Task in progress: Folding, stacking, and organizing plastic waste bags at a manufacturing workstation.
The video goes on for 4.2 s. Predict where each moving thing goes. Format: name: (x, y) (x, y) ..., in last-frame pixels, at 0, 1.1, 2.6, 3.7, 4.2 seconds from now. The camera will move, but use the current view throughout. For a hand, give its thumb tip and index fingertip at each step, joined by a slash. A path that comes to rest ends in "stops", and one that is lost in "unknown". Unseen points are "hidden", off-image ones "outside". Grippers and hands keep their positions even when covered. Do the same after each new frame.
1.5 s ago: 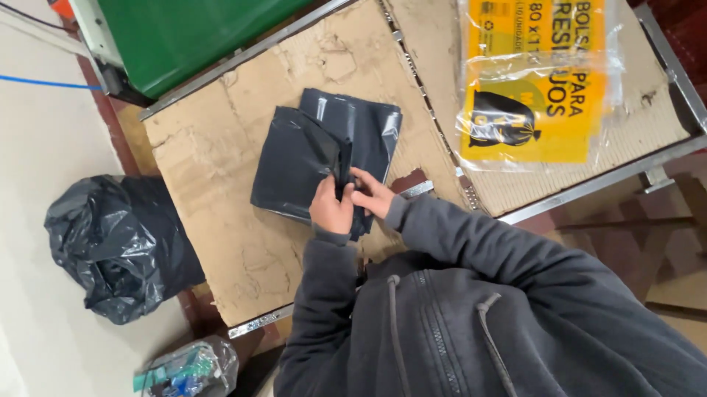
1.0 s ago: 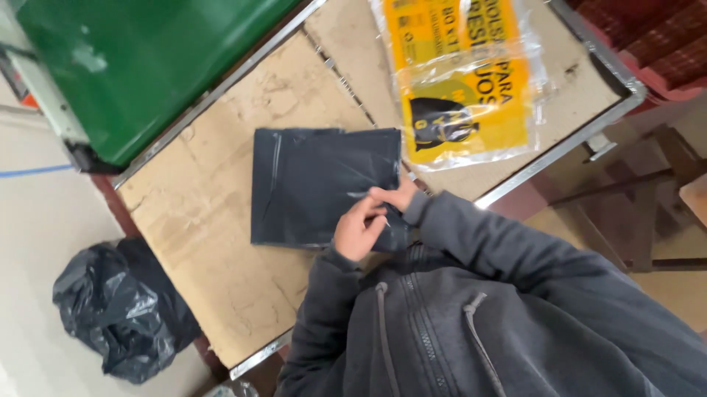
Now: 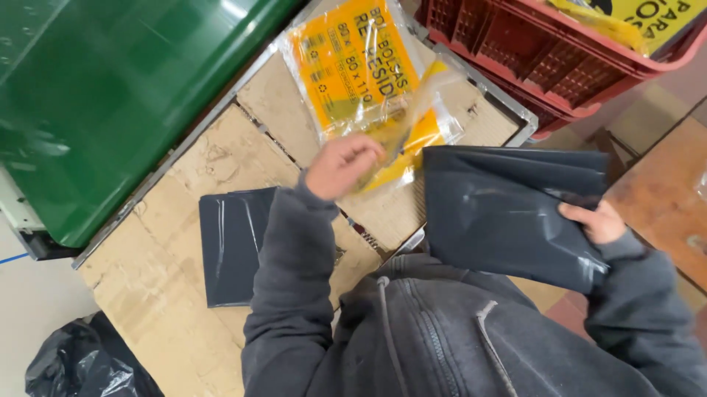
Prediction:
folded black garbage bags: (510, 215) (495, 203) (473, 181) (435, 206) (413, 168)
yellow printed packaging sleeve: (407, 127) (354, 86) (313, 110) (313, 130) (301, 136)
left hand: (374, 155)/(379, 157) (398, 147)/(387, 134) (337, 175)/(334, 168) (335, 182)/(326, 178) (327, 208)/(320, 204)
right hand: (563, 208)/(553, 206) (547, 205)/(538, 205) (521, 169)/(510, 162) (474, 191)/(464, 191) (457, 166)/(452, 172)

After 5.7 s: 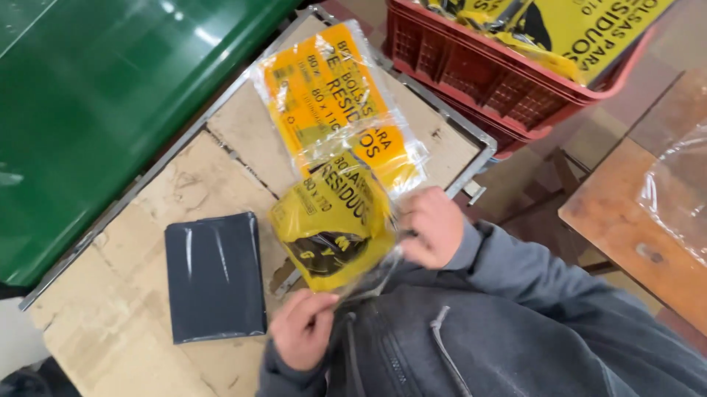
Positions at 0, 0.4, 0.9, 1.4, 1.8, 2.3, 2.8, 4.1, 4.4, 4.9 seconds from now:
folded black garbage bags: (335, 229) (401, 187) hidden hidden hidden hidden hidden hidden hidden hidden
folded black garbage bags: (215, 278) (215, 278) (215, 278) (205, 261) (222, 264) (450, 239) (456, 246) (266, 188) (286, 282) (260, 268)
yellow printed packaging sleeve: (335, 223) (406, 187) (550, 42) stops
yellow printed packaging sleeve: (337, 110) (337, 110) (337, 110) (337, 110) (337, 110) (324, 121) (328, 121) (100, 319) (102, 306) (81, 319)
left hand: (328, 303)/(330, 296) (365, 302)/(366, 295) (267, 276)/(261, 270) (216, 278)/(185, 277) (206, 245)/(193, 242) (334, 195)/(336, 190) (341, 174)/(342, 173) (174, 332)/(172, 329) (189, 310)/(182, 313) (173, 335)/(165, 326)
right hand: (394, 246)/(400, 224) (462, 181)/(466, 162) (466, 114)/(474, 114) (251, 229)/(242, 200) (247, 235)/(241, 188) (503, 240)/(504, 230) (501, 246)/(499, 240) (305, 186)/(306, 167) (320, 259)/(313, 243) (290, 258)/(289, 249)

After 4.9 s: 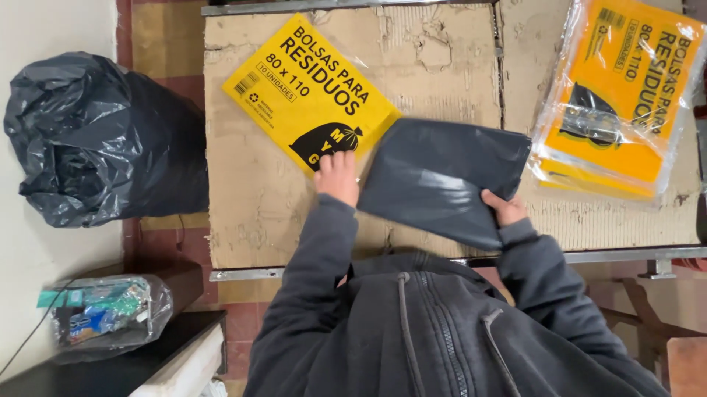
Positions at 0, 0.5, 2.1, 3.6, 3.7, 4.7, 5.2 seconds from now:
folded black garbage bags: (444, 180) (362, 183) hidden hidden hidden hidden hidden
yellow printed packaging sleeve: (312, 97) (284, 84) (586, 261) outside stops
left hand: (346, 172)/(349, 160) (289, 175)/(284, 172) (687, 331)/(673, 325) outside outside outside outside
right hand: (481, 196)/(478, 186) (415, 142)/(413, 143) outside outside outside outside outside

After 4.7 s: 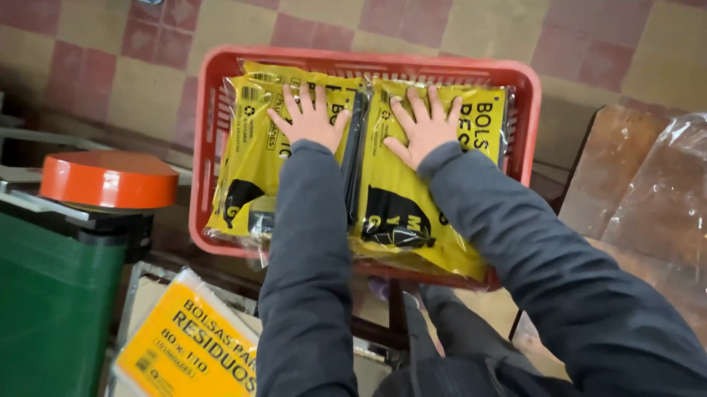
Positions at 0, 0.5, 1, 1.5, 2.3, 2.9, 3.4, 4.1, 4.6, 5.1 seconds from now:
left hand: (347, 114)/(317, 86) (346, 110)/(324, 86) (336, 203)/(284, 143) (335, 205)/(282, 160) (377, 395)/(345, 383) outside outside outside outside outside
right hand: (385, 143)/(394, 102) (390, 142)/(399, 103) (381, 217)/(371, 156) (378, 193)/(367, 138) (395, 231)/(370, 191) outside outside outside outside outside

